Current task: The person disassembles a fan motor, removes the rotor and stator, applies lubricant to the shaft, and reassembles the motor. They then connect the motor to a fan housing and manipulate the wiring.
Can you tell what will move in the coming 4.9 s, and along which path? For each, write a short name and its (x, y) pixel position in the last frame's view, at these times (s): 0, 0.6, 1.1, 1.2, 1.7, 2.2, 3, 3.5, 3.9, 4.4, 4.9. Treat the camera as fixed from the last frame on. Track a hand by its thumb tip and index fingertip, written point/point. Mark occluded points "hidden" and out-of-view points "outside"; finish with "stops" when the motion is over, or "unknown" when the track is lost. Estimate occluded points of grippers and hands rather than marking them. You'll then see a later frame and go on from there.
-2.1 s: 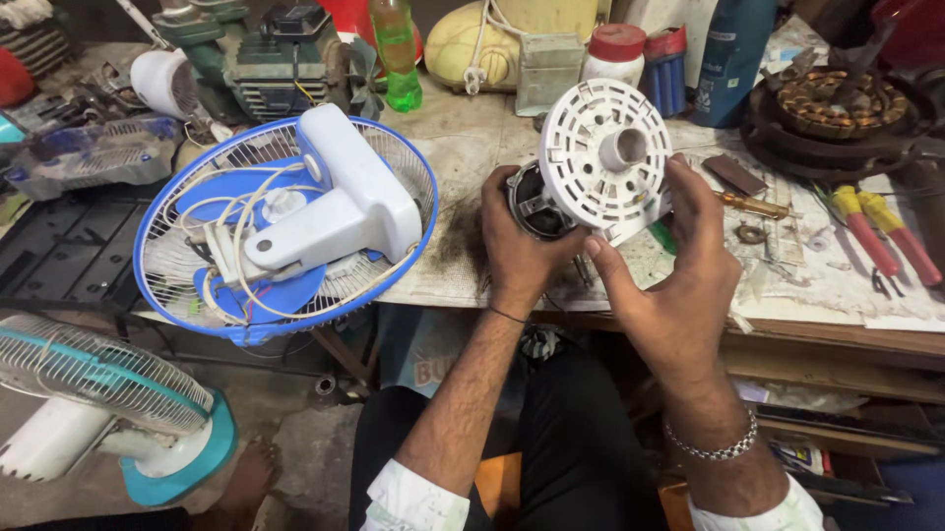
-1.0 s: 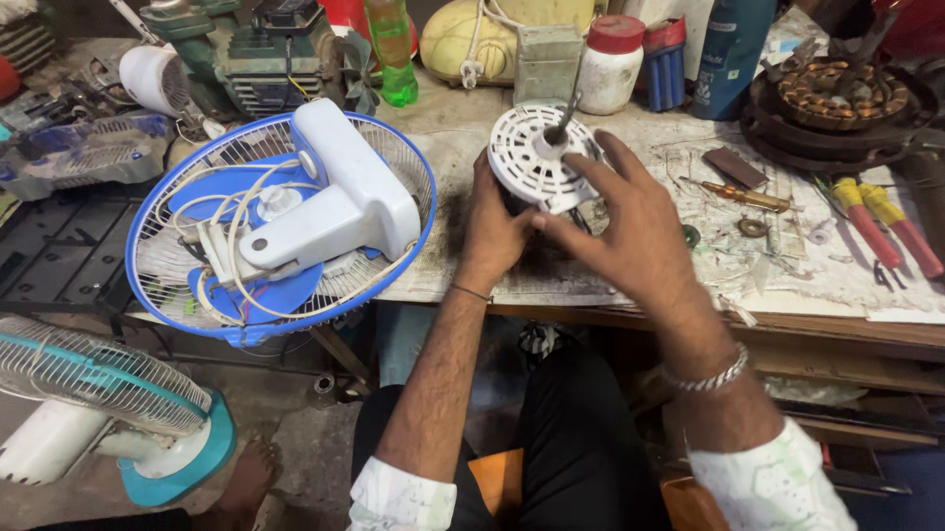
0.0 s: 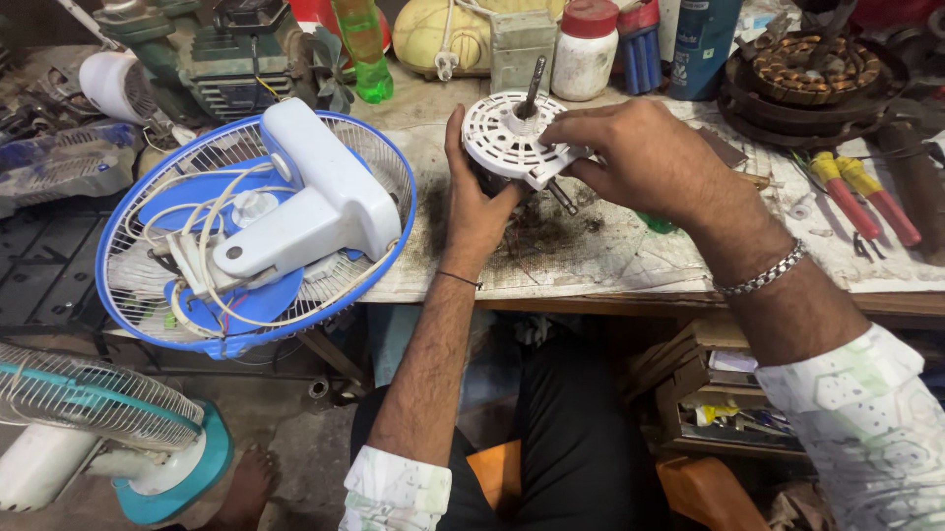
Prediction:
white slotted round motor cover: (520, 137) (520, 142) (525, 185) (526, 192) (523, 200) (515, 201) (522, 198) (523, 203) (520, 197) (513, 188) (504, 169)
dark metal fan motor with shaft: (512, 176) (513, 180) (517, 210) (519, 214) (517, 214) (512, 215) (518, 213) (518, 220) (515, 214) (508, 212) (500, 199)
amber-handled tester screwdriver: (750, 181) (750, 181) (750, 181) (750, 181) (750, 181) (710, 191) (654, 160) (617, 156) (597, 156) (562, 121) (532, 60)
left hand: (534, 179)/(456, 104) (524, 191)/(467, 118) (524, 234)/(480, 173) (525, 242)/(484, 178) (521, 244)/(484, 189) (508, 250)/(471, 186) (523, 242)/(482, 185) (523, 250)/(482, 192) (516, 240)/(482, 178) (507, 244)/(472, 174) (510, 215)/(462, 147)
right hand: (572, 169)/(554, 137) (559, 189)/(547, 161) (580, 230)/(548, 195) (580, 239)/(550, 201) (571, 255)/(554, 221) (737, 203)/(738, 185) (645, 192)/(708, 116) (601, 201)/(644, 118) (585, 206)/(615, 122) (552, 174)/(562, 86) (507, 126)/(507, 29)

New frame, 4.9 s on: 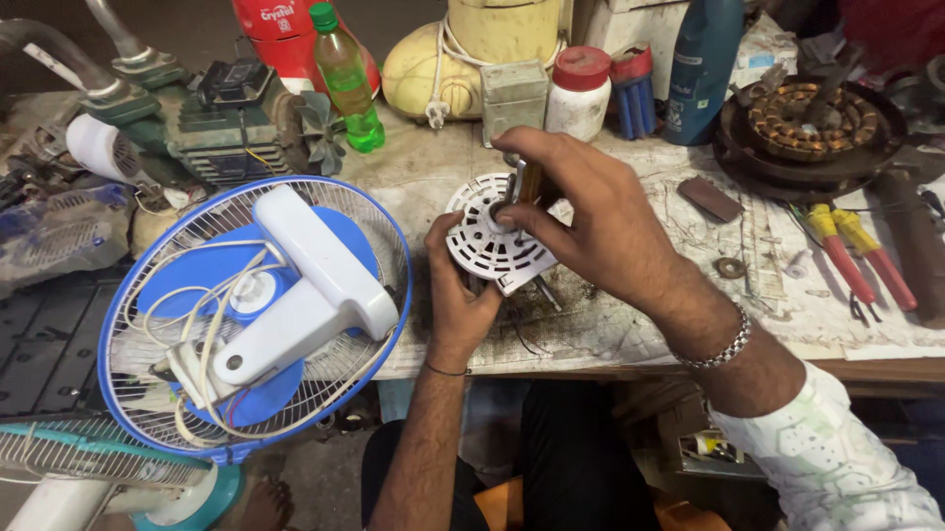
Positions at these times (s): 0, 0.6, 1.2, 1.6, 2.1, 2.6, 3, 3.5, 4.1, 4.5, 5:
left hand: (510, 274)/(459, 211) (510, 276)/(454, 212) (514, 268)/(443, 217) (527, 266)/(452, 215) (537, 269)/(466, 215) (536, 267)/(470, 222) (536, 265)/(473, 217) (525, 267)/(473, 223) (523, 268)/(462, 220) (530, 273)/(468, 218) (526, 278)/(475, 226)
right hand: (504, 217)/(501, 136) (510, 209)/(496, 138) (505, 219)/(484, 141) (504, 214)/(493, 134) (514, 217)/(496, 145) (507, 218)/(494, 140) (502, 216)/(496, 136) (509, 217)/(502, 138) (518, 211)/(512, 128) (527, 213)/(519, 146) (520, 213)/(522, 145)

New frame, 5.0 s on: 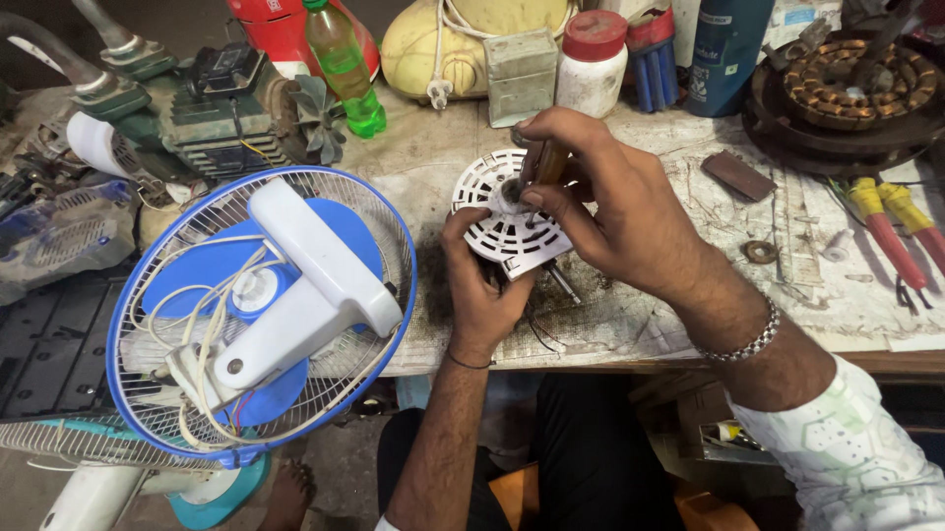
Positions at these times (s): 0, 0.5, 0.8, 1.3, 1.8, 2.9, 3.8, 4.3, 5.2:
white slotted round motor cover: (512, 209) (517, 211) (514, 209) (512, 207) (515, 208) (514, 206) (484, 160) stops
dark metal fan motor with shaft: (509, 248) (512, 248) (510, 247) (510, 246) (511, 248) (510, 248) (488, 196) stops
amber-handled tester screwdriver: (546, 168) (596, 148) (578, 233) (591, 243) (578, 271) (585, 264) (544, 153) (529, 148) (536, 150)
left hand: (538, 263)/(483, 210) (537, 263)/(478, 207) (540, 261)/(480, 211) (552, 271)/(477, 211) (547, 268)/(445, 198) (534, 258)/(447, 199) (494, 196)/(430, 144) stops
right hand: (530, 196)/(531, 123) (570, 183)/(606, 81) (560, 275)/(553, 223) (574, 263)/(542, 217) (573, 272)/(545, 235) (574, 257)/(548, 217) (531, 183)/(508, 153) (527, 174)/(498, 149) (533, 175)/(507, 147)

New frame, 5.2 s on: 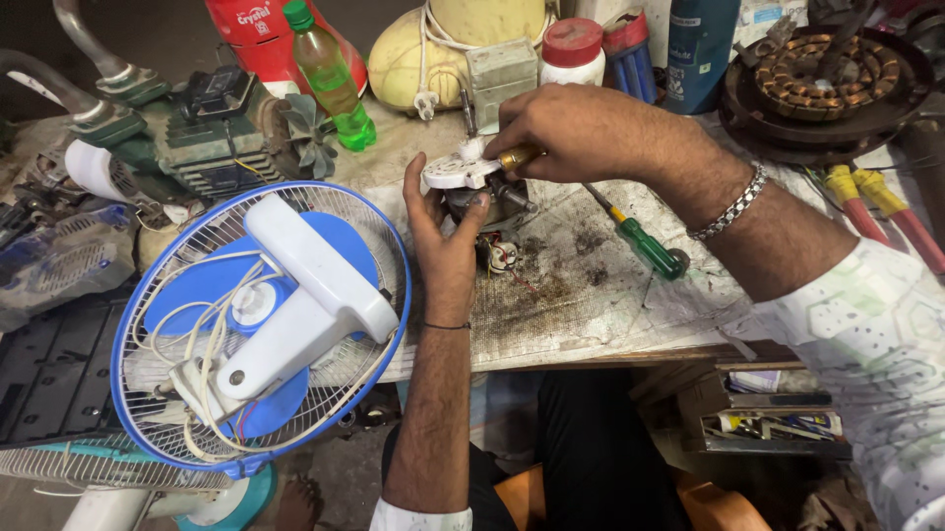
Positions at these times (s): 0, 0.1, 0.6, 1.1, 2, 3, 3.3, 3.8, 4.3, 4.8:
white slotted round motor cover: (465, 170) (465, 169) (473, 174) (499, 201) (510, 217) stops
dark metal fan motor with shaft: (477, 202) (477, 202) (480, 207) (499, 236) (506, 251) stops
amber-handled tester screwdriver: (520, 156) (519, 159) (528, 173) (555, 239) (604, 205) (570, 172) (568, 172) (548, 174) (529, 180) (533, 181)
left hand: (487, 202)/(421, 156) (487, 204)/(421, 156) (493, 208)/(425, 158) (507, 253)/(484, 200) (509, 270)/(451, 217) (509, 271)/(448, 215) (509, 271)/(449, 215) (508, 272)/(448, 217) (511, 271)/(450, 216) (514, 267)/(460, 213)
right hand: (518, 181)/(492, 155) (519, 182)/(491, 157) (531, 194)/(499, 163) (560, 249)/(522, 212) (576, 246)/(547, 194) (547, 189)/(569, 126) (545, 189)/(567, 126) (536, 200)/(529, 106) (530, 186)/(500, 126) (530, 206)/(510, 142)

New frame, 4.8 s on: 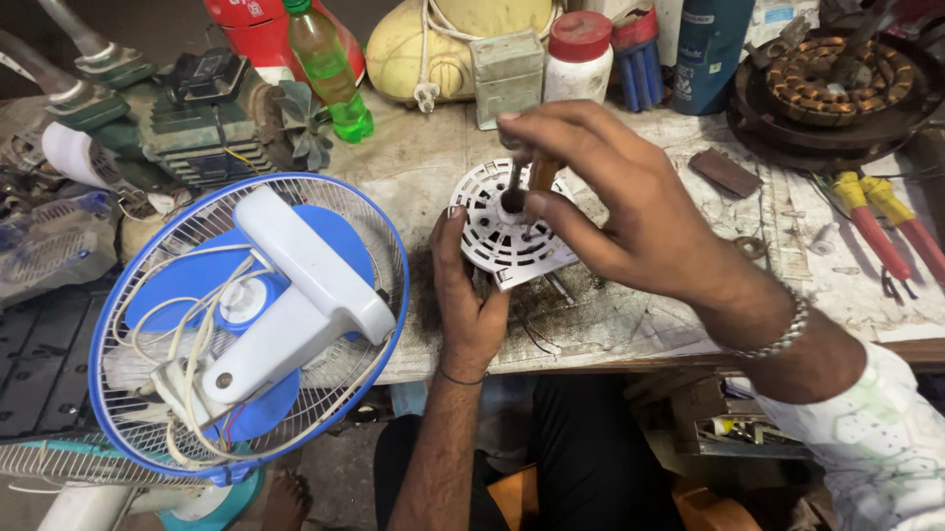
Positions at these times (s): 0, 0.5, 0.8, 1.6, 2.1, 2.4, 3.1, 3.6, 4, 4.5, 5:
white slotted round motor cover: (511, 218) (510, 215) (509, 214) (519, 207) (525, 176) (659, 83) (643, 136) (520, 215) (515, 227) (526, 267) (521, 271)
dark metal fan motor with shaft: (506, 252) (506, 250) (506, 251) (506, 251) (505, 244) (508, 229) (509, 228) (510, 255) (509, 255) (520, 283) (519, 284)
amber-handled tester screwdriver: (540, 178) (544, 184) (547, 181) (565, 267) (591, 269) (758, 154) (731, 189) (570, 277) (569, 308) (582, 357) (585, 359)
left hand: (513, 266)/(459, 210) (510, 269)/(462, 211) (513, 268)/(464, 214) (514, 265)/(456, 216) (517, 264)/(437, 218) (517, 263)/(438, 215) (518, 266)/(445, 214) (514, 276)/(427, 212) (552, 296)/(429, 215) (554, 309)/(457, 244) (547, 301)/(491, 264)
right hand: (535, 205)/(518, 137) (518, 215)/(507, 133) (525, 213)/(525, 134) (568, 260)/(543, 216) (557, 241)/(568, 197) (700, 127)/(706, 124) (679, 178)/(699, 156) (567, 273)/(555, 243) (554, 305)/(543, 267) (557, 343)/(555, 310) (559, 338)/(561, 306)

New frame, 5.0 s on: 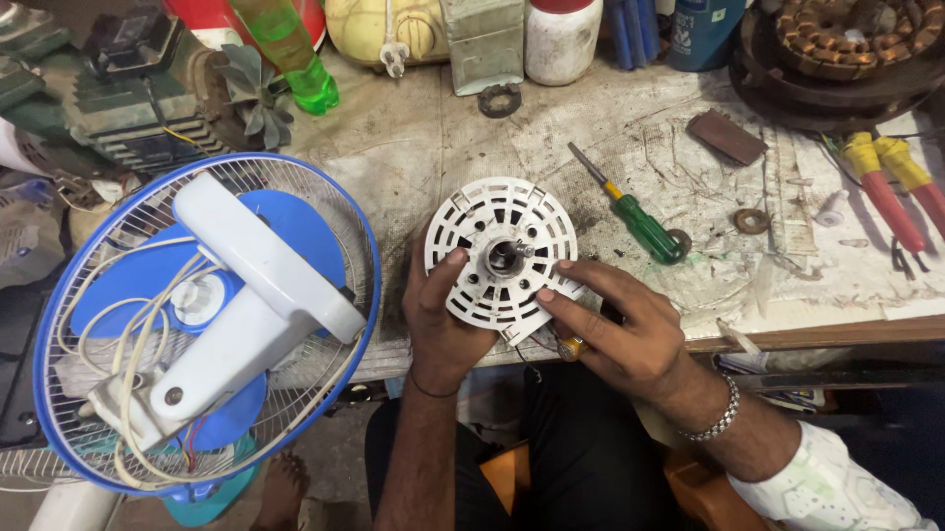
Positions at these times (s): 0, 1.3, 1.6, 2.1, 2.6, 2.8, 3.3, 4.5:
amber-handled tester screwdriver: (571, 347) (576, 359) (577, 360) (646, 350) (626, 258) (623, 245) (634, 282) (549, 328)
left hand: (530, 286)/(463, 253) (538, 304)/(486, 254) (538, 303)/(487, 258) (529, 293)/(475, 252) (531, 292)/(479, 249) (538, 292)/(482, 245) (542, 297)/(484, 249) (527, 282)/(483, 241)
right hand: (544, 324)/(544, 292) (542, 321)/(545, 295) (541, 325)/(546, 296) (610, 290)/(606, 267) (626, 275)/(617, 254) (636, 266)/(626, 235) (589, 277)/(579, 260) (528, 308)/(531, 271)

